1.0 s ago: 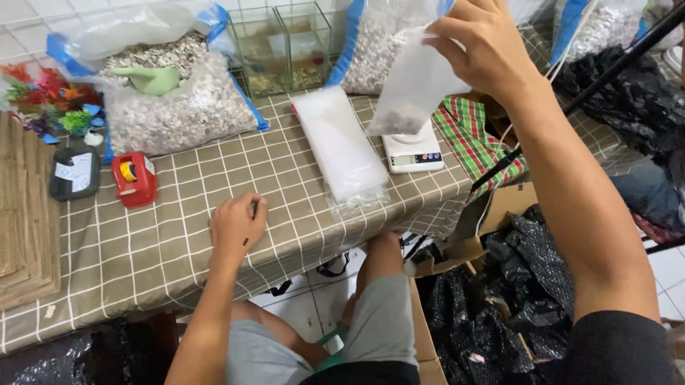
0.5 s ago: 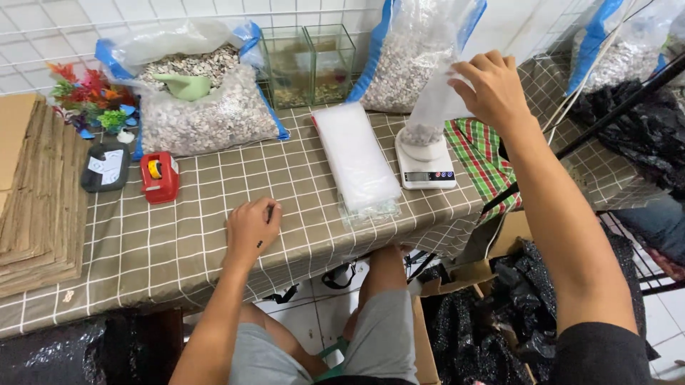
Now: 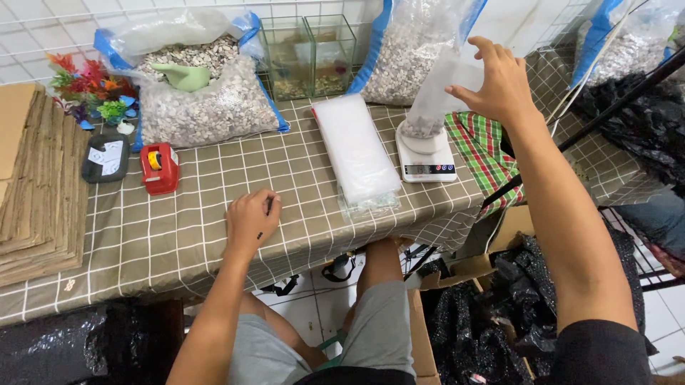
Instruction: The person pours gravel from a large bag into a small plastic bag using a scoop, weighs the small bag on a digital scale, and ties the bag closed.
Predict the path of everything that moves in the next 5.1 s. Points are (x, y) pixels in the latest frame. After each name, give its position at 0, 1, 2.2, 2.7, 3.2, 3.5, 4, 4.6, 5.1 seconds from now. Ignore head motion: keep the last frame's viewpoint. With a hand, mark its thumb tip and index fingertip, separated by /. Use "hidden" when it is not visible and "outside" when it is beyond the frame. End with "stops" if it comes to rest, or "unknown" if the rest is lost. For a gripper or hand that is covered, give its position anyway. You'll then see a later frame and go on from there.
light green plastic scoop: (185, 76) (185, 76) (185, 76) (194, 76) (168, 70) (164, 68) (160, 72) (154, 69) (168, 54)
left hand: (276, 199)/(277, 205) (276, 199)/(277, 207) (265, 153)/(273, 152) (185, 43)/(143, 36) (156, 74)/(142, 48) (145, 78)/(130, 47) (141, 88)/(129, 53) (128, 87)/(114, 55) (148, 100)/(167, 59)
right hand: (448, 91)/(469, 42) (478, 68)/(485, 65) (464, 88)/(467, 97) (471, 75)/(472, 79) (473, 60)/(469, 57) (472, 64)/(472, 54) (472, 76)/(465, 61) (475, 80)/(466, 72) (476, 80)/(467, 72)

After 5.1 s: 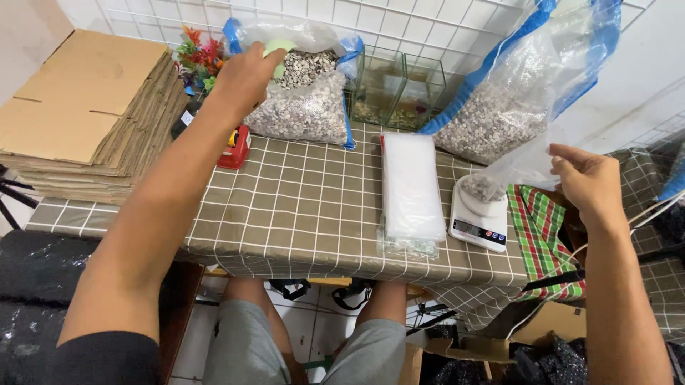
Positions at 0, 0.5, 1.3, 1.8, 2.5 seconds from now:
light green plastic scoop: (278, 53) (276, 64) (276, 69) (279, 64) (479, 90)
left hand: (247, 87)/(276, 58) (265, 76)/(265, 52) (261, 89)/(257, 69) (253, 89)/(252, 68) (411, 98)/(426, 66)
right hand: (558, 160)/(551, 149) (557, 159)/(549, 147) (557, 158)/(552, 148) (564, 166)/(552, 146) (567, 153)/(546, 132)

